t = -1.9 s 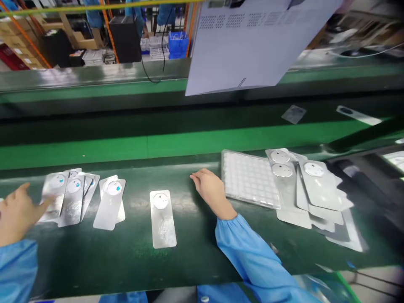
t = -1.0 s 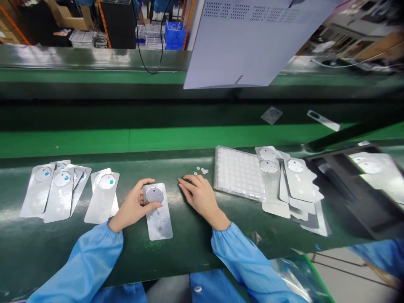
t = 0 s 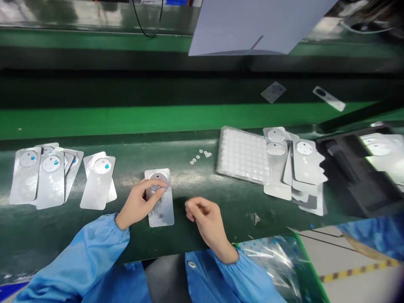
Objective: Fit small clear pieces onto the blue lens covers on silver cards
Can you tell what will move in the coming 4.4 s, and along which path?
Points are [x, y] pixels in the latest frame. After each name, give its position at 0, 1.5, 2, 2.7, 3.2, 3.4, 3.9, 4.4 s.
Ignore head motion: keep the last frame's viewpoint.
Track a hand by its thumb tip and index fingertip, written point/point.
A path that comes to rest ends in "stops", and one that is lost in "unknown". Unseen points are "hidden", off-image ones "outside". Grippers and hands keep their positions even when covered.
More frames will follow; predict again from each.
silver phone back card: [160, 198] [162, 204] [158, 205] [161, 204] [162, 206] [162, 206] [162, 208] [163, 211]
small clear round piece: [186, 203] [169, 196] [170, 198] [168, 199] [166, 193] [166, 194] [164, 194] hidden
left hand: [163, 191]/[165, 187] [168, 198]/[170, 197] [167, 199]/[169, 197] [168, 202]/[171, 196] [169, 203]/[163, 175] [169, 202]/[157, 170] [168, 203]/[148, 166] [165, 196]/[163, 181]
right hand: [185, 204]/[185, 212] [171, 197]/[169, 199] [170, 196]/[168, 206] [169, 199]/[168, 206] [168, 195]/[167, 201] [169, 194]/[168, 201] [165, 194]/[171, 203] [165, 191]/[163, 194]

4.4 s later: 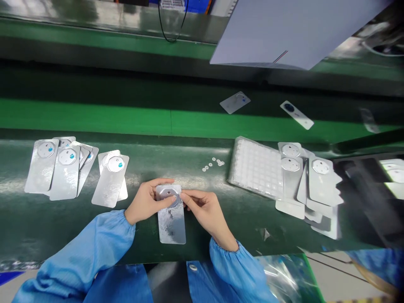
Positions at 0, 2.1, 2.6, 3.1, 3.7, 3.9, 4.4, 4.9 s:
silver phone back card: [170, 214] [86, 113] [86, 113] [86, 113] [86, 113] hidden hidden hidden
white phone back card with dark blue lens cover: [297, 114] [308, 84] [283, 119] [172, 191] [178, 193] stops
right hand: [179, 195]/[174, 197] [272, 97]/[276, 95] [235, 127]/[227, 128] [176, 192]/[175, 203] [182, 187]/[180, 185] [182, 185]/[179, 184] [186, 190]/[179, 185] [187, 191]/[179, 185]

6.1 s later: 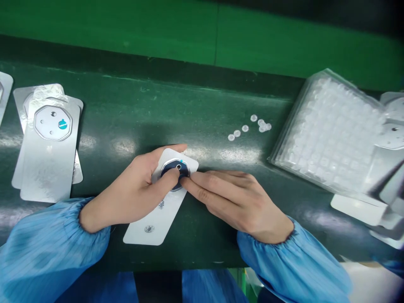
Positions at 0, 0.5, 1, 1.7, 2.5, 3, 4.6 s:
left hand: [185, 172]/[189, 151] [183, 168]/[184, 145] [183, 167]/[182, 141] [183, 169]/[183, 141] [183, 167]/[183, 142] [182, 166]/[182, 141] [189, 160]/[165, 124]
right hand: [201, 188]/[183, 186] [196, 182]/[182, 180] [198, 179]/[186, 178] [192, 174]/[182, 172] [191, 175]/[184, 176] [192, 177]/[184, 176] unknown

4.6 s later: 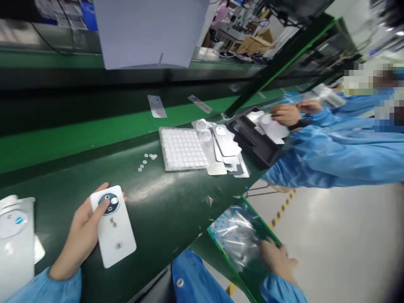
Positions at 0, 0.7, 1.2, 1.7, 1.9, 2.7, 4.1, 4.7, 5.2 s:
white phone back card with dark blue lens cover: [114, 225] [96, 236] [94, 241] [97, 237] [103, 240] [102, 243] [99, 244] [98, 243] [96, 245]
small clear round piece: hidden hidden hidden [123, 214] [120, 215] [120, 214] [114, 214] stops
left hand: [113, 197]/[104, 185] [107, 203]/[101, 184] [106, 204]/[95, 183] [112, 211]/[119, 206] [120, 218]/[125, 214] [120, 217]/[123, 218] [115, 219]/[110, 208] [116, 219]/[108, 202] [115, 220]/[104, 196]

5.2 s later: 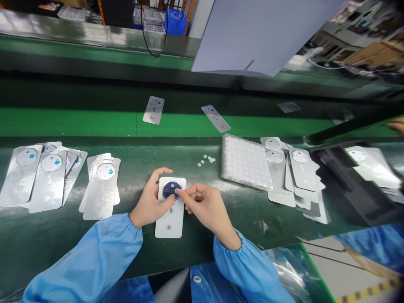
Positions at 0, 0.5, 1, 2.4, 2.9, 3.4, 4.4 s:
white phone back card with dark blue lens cover: [170, 208] [173, 204] [173, 204] hidden outside stops
silver phone back card: [153, 110] [153, 110] [153, 110] [153, 110] [113, 95] [88, 67] [151, 206]
right hand: [176, 191]/[185, 200] [181, 188]/[177, 186] [177, 188]/[175, 188] [187, 185]/[175, 185] [185, 186]/[175, 185] [186, 184]/[171, 184] [168, 192]/[157, 185]

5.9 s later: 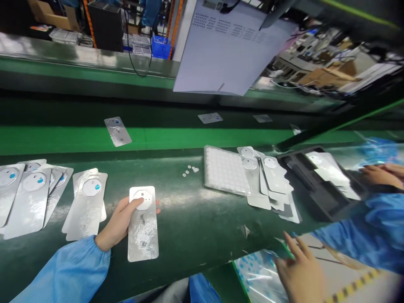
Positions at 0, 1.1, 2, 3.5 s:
small clear round piece: hidden [169, 252] [158, 214] [153, 208]
left hand: [147, 197]/[152, 198] [150, 206]/[148, 184] [159, 220]/[161, 198] [155, 211]/[152, 189]
right hand: [276, 247]/[271, 236] [170, 247]/[167, 253] [159, 213]/[160, 220] [157, 211]/[153, 205]

